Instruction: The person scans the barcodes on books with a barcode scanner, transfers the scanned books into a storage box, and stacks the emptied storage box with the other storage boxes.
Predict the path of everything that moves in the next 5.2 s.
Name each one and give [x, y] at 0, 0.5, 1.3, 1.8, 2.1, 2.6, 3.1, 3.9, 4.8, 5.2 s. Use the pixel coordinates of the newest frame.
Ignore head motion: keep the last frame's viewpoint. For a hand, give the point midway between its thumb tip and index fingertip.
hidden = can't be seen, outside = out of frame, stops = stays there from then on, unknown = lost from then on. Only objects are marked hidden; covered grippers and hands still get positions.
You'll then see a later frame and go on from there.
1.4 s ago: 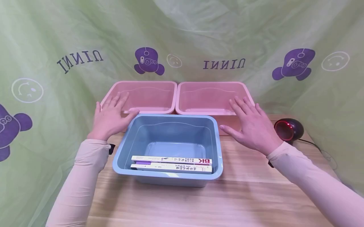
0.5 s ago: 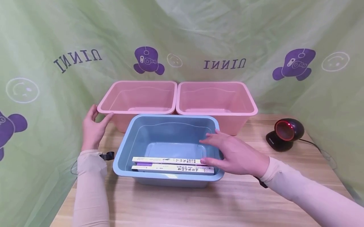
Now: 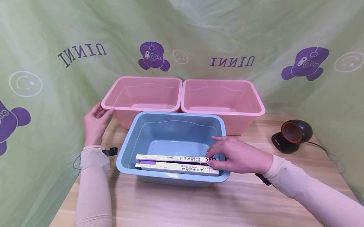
dark-covered BK book: [176, 159] [176, 159] [173, 154] [176, 145] [197, 116] [264, 116] [303, 143] [291, 166] [264, 107] [210, 86]
right hand: [208, 164] [207, 164] [200, 156] [211, 141] [243, 117] [309, 121] [350, 154] [329, 175] [308, 104] [245, 74]

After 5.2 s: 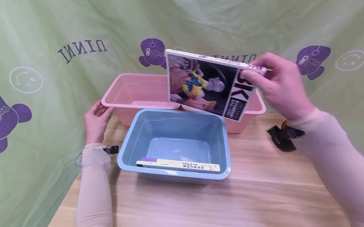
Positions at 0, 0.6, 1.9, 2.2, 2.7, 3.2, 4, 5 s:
dark-covered BK book: [210, 84] [161, 76] [148, 103] [148, 104] [150, 105] stops
left hand: [106, 102] [116, 101] stops
right hand: [246, 73] [186, 60] [166, 104] [169, 106] [169, 107] [176, 98] [211, 143] [211, 168]

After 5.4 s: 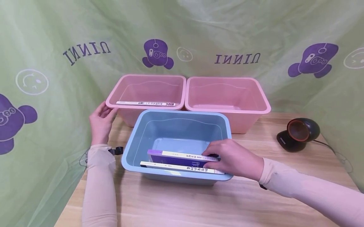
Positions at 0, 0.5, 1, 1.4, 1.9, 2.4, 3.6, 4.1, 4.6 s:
purple book: [184, 158] [182, 160] [183, 155] [185, 147] [210, 118] [263, 115] [286, 161] [289, 156] [286, 118]
right hand: [204, 164] [205, 164] [204, 156] [211, 145] [251, 117] [305, 117] [319, 165] [323, 160] [322, 113]

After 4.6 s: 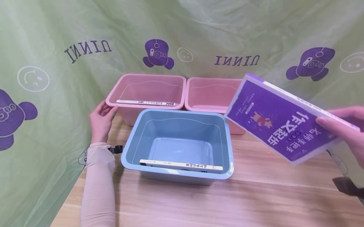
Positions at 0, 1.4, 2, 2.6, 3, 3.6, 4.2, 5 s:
purple book: [284, 119] [144, 79] [147, 92] [145, 99] [144, 101] stops
right hand: [318, 114] [160, 69] [159, 88] [158, 100] [158, 102] [161, 100] [175, 95] [211, 140]

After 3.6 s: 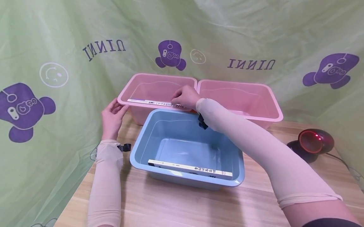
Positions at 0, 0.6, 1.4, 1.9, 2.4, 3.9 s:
white illustrated book: [190, 169] [190, 169] [190, 169] [190, 169] [189, 168] [189, 151]
right hand: [171, 100] [187, 96] [221, 144] [222, 169] [219, 171] [225, 150]

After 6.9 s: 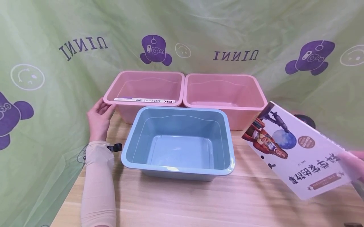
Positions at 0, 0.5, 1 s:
white illustrated book: hidden [278, 112] [203, 82]

